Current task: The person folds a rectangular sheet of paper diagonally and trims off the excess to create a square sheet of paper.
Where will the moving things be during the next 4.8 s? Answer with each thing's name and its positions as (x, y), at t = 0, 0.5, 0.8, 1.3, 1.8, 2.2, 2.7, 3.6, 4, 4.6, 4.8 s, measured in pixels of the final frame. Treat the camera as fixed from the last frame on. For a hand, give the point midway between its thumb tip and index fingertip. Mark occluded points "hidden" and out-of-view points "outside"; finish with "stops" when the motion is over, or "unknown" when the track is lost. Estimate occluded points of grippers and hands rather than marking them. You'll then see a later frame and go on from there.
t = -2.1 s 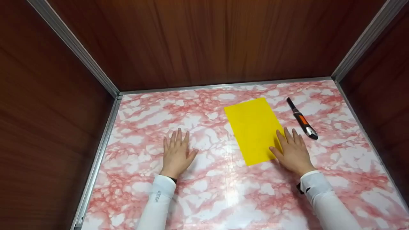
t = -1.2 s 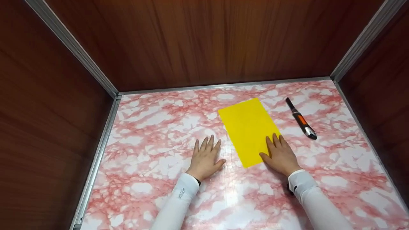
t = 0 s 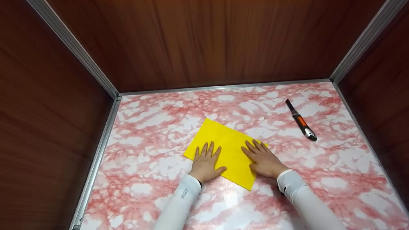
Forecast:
yellow sheet of paper: (226, 152) (224, 152) (222, 152) (222, 152) (222, 151) (222, 149) (222, 148) (222, 151) (220, 149) stops
right hand: (248, 153) (249, 159) (251, 165) (251, 166) (250, 164) (248, 158) (252, 156) (261, 151) stops

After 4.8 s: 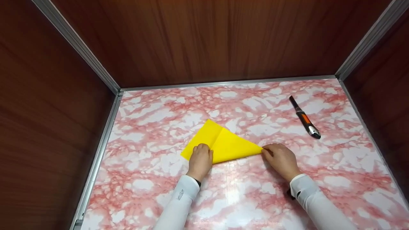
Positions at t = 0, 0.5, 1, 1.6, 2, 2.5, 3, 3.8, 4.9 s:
left hand: (214, 148) (212, 145) (218, 144) (227, 145) (229, 148) stops

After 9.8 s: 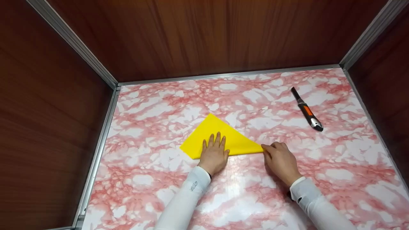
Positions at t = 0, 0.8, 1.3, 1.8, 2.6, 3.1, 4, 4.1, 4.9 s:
left hand: (230, 141) (230, 142) (230, 142) (231, 143) (230, 143) (234, 161) (232, 162) (231, 162) (229, 162)
right hand: (265, 147) (266, 146) (267, 144) (241, 154) (234, 160) (235, 158) (236, 159) (236, 159) (229, 161)

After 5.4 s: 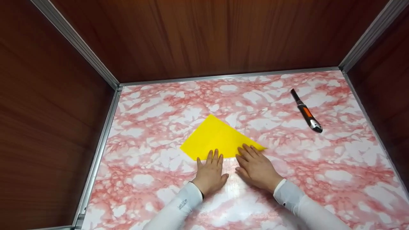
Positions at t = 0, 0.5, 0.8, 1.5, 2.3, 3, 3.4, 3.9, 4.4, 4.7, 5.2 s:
yellow sheet of paper: (218, 140) (218, 140) (218, 141) (220, 139) (223, 136) (229, 134) (233, 135) stops
right hand: (240, 160) (256, 158) (264, 156) (269, 156) (263, 153) (249, 150) (249, 153) (250, 150) (247, 145) stops

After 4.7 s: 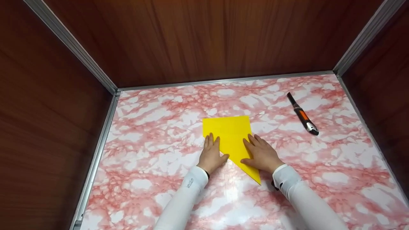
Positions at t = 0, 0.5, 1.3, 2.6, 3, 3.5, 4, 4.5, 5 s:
yellow sheet of paper: (233, 141) (233, 140) (235, 135) (239, 131) (240, 132) (241, 134) (243, 135) (249, 146) (249, 149)
left hand: (227, 143) (209, 128) (215, 127) (212, 130) stops
right hand: (246, 148) (245, 148) (258, 126) (262, 124) (262, 123) (263, 124) stops

